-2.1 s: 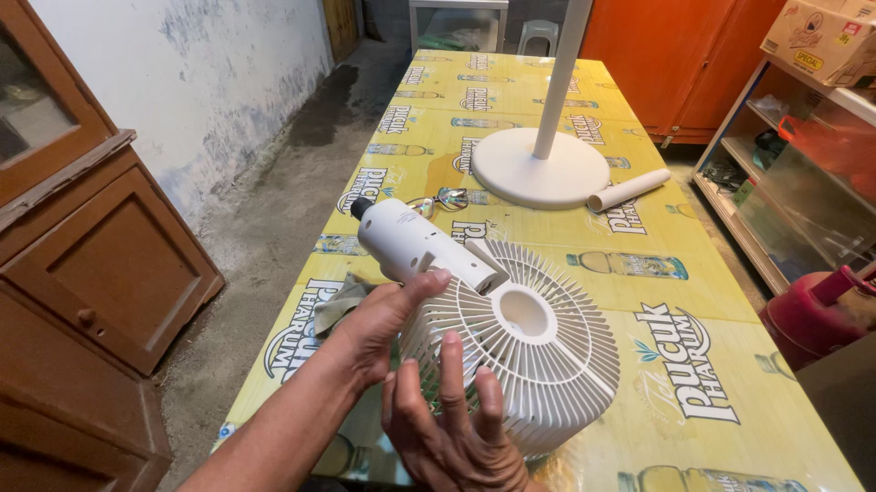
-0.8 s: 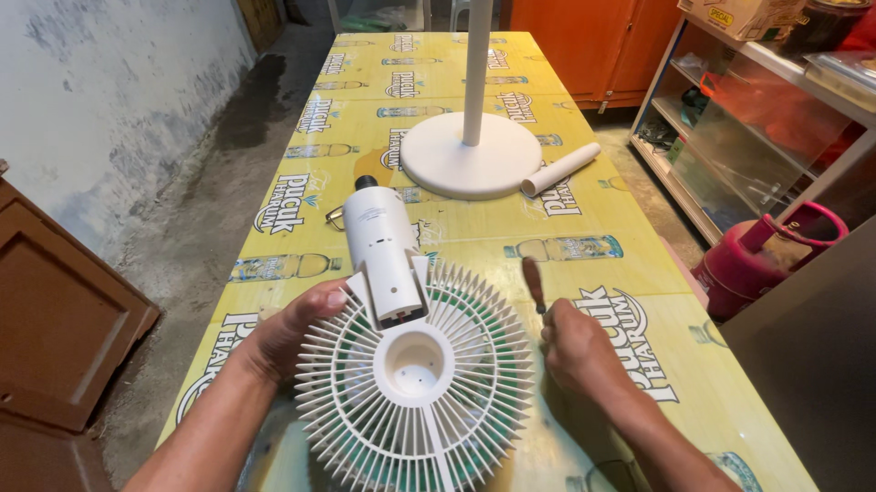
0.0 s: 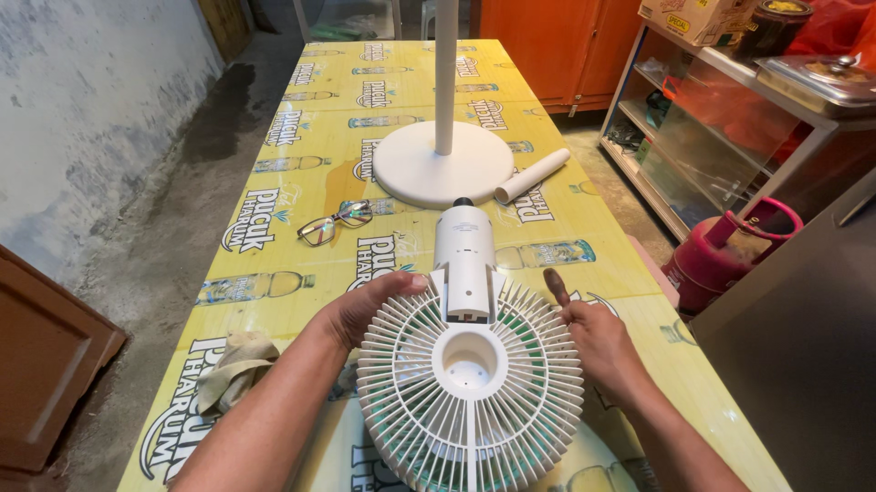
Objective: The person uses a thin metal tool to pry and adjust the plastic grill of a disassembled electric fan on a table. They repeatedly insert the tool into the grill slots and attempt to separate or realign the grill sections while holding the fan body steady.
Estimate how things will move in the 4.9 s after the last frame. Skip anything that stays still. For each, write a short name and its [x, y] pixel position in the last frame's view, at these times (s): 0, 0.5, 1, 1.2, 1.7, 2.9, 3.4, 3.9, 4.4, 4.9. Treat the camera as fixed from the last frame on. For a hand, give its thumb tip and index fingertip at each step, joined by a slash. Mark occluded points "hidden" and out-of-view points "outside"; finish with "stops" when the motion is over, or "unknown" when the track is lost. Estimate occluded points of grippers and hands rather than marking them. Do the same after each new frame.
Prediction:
white fan head with grill: [469, 372] [484, 358] [480, 364] [480, 367] [497, 361] [505, 347] stops
brown-handled screwdriver: [560, 294] [566, 287] [566, 287] [566, 287] [566, 287] [566, 287] [566, 287] [566, 287] [606, 267] [646, 295]
left hand: [419, 275]/[431, 294] [426, 264]/[455, 283] [421, 268]/[449, 283] [428, 272]/[443, 284] [395, 335]/[426, 312] [400, 356]/[389, 311] [396, 357]/[394, 316] [392, 356]/[393, 318] [369, 259]/[368, 253] [373, 236]/[369, 237]
right hand: [563, 323]/[557, 322] [537, 360]/[553, 321] [535, 364]/[553, 323] [538, 362]/[552, 324] [558, 339]/[550, 313] [601, 283]/[544, 284] [577, 288]/[532, 285] [580, 290]/[540, 284] [628, 302]/[618, 281] [661, 343]/[643, 312]

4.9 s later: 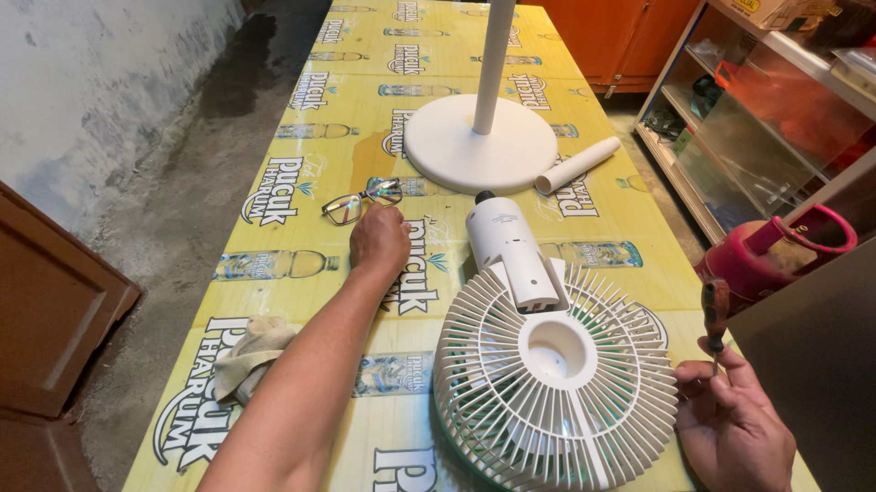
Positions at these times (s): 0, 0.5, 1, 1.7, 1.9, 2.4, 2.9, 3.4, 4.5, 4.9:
brown-handled screwdriver: [716, 325] [695, 341] [677, 389] outside outside outside outside outside outside outside
left hand: [406, 226]/[402, 226] [398, 238]/[397, 237] [389, 404]/[396, 400] [451, 467]/[465, 475] [449, 470]/[461, 477] [444, 471]/[456, 478] [450, 484]/outside outside outside outside
right hand: [725, 379]/[704, 341] [731, 397]/[711, 354] [808, 391]/[817, 338] outside/[666, 479] outside/[637, 476] outside outside outside outside outside

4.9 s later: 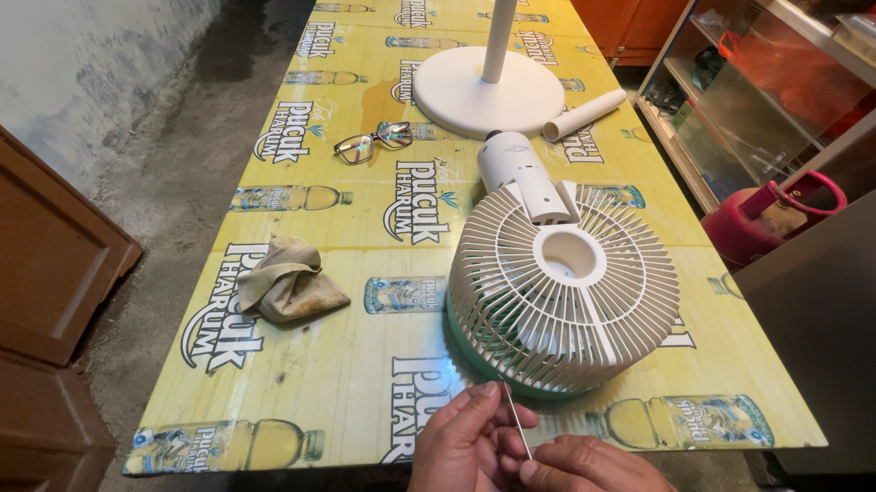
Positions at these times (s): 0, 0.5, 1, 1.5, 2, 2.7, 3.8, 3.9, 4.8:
brown-handled screwdriver: [521, 433] [525, 437] [525, 428] [526, 422] [531, 424] [530, 417] [537, 405] [537, 405] [526, 410]
left hand: [485, 386]/[502, 392] [500, 389]/[513, 396] [511, 385]/[522, 396] [508, 385]/[524, 396] [509, 385]/[527, 397] [508, 383]/[525, 395] [514, 385]/[530, 396] [516, 386]/[529, 394] [507, 381]/[521, 395]
right hand: [531, 484]/[531, 458] outside/[526, 470] [534, 490]/[522, 451] [527, 481]/[522, 445] [546, 491]/[527, 453] [528, 471]/[532, 439] [556, 446]/[563, 419] [553, 443]/[566, 418] [542, 460]/[546, 438]

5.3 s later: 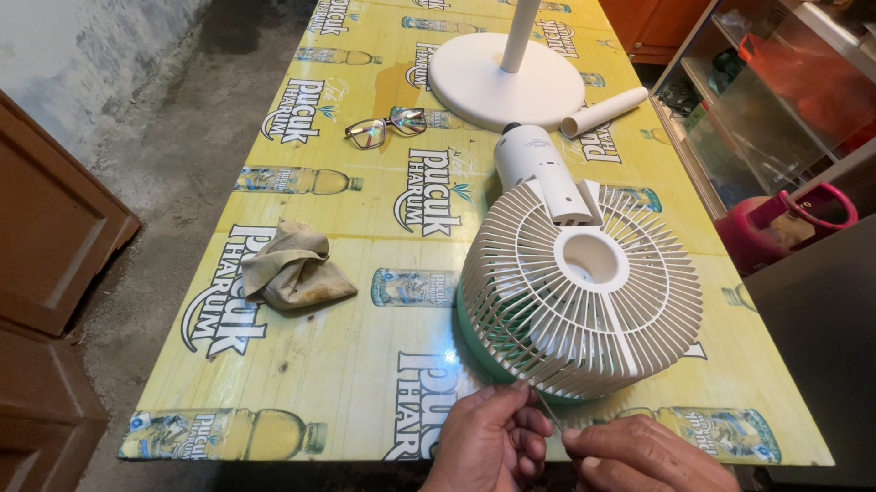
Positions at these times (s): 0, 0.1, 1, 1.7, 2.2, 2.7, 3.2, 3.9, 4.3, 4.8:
brown-handled screwdriver: [557, 422] [559, 422] [565, 434] [587, 447] [609, 446] [607, 455] [597, 455] [576, 451] [551, 429] [555, 423]
right hand: [585, 466]/[595, 463] [590, 469]/[595, 452] [594, 484]/[606, 452] outside/[624, 448] [622, 473]/[649, 424] [652, 445]/[604, 423] [601, 473]/[600, 420] [570, 453]/[573, 417] [552, 451]/[554, 417] [573, 459]/[565, 422]

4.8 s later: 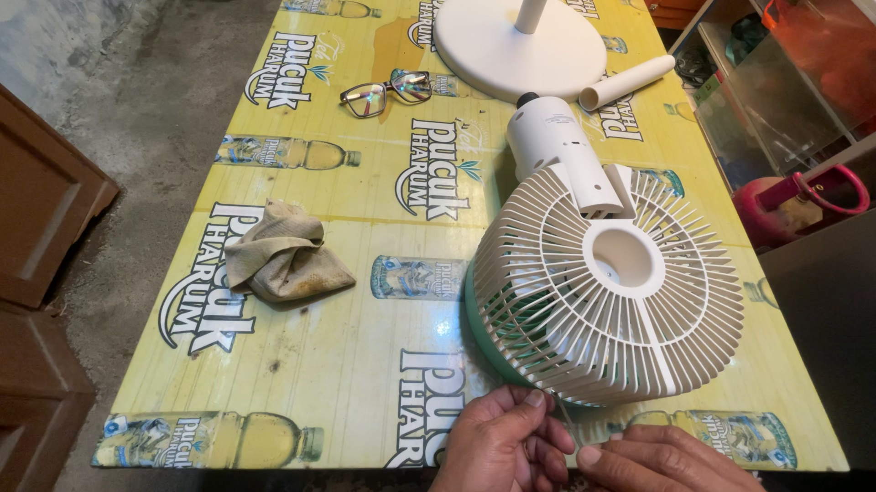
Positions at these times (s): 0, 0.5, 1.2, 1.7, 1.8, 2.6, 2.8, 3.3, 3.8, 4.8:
brown-handled screwdriver: [576, 443] [592, 446] [609, 454] [605, 453] [605, 453] [624, 420] [625, 410] [623, 384] [629, 379] [646, 390]
left hand: [538, 394]/[548, 405] [541, 397]/[546, 405] [543, 400]/[548, 404] [543, 401]/[549, 405] [543, 398]/[550, 406] [547, 403]/[552, 406] [549, 403]/[553, 406] [552, 409]/[551, 405] [547, 408]/[534, 391] [553, 403]/[602, 312]
right hand: [594, 482]/[589, 444] [605, 467]/[602, 426] [625, 486]/[608, 424] [614, 469]/[604, 418] [608, 456]/[602, 411] [660, 412]/[635, 389] [631, 444]/[669, 377] [621, 393]/[688, 360] [611, 396]/[678, 350] [631, 411]/[707, 372]

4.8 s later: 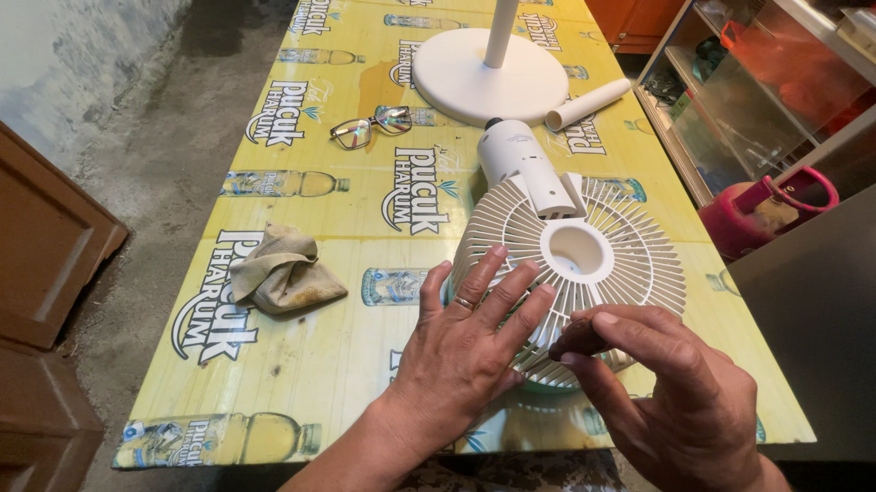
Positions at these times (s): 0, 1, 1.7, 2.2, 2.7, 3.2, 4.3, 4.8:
left hand: [519, 379]/[546, 291] [522, 380]/[548, 296] [520, 382]/[546, 296] [522, 384]/[545, 296] [539, 387]/[549, 296] [539, 379]/[548, 296] stops
right hand: [569, 366]/[608, 317] [561, 352]/[588, 310] [574, 362]/[611, 342] [557, 374]/[591, 328] [597, 373]/[600, 343] [570, 363]/[597, 327] [564, 358]/[574, 319] [601, 365]/[610, 338]

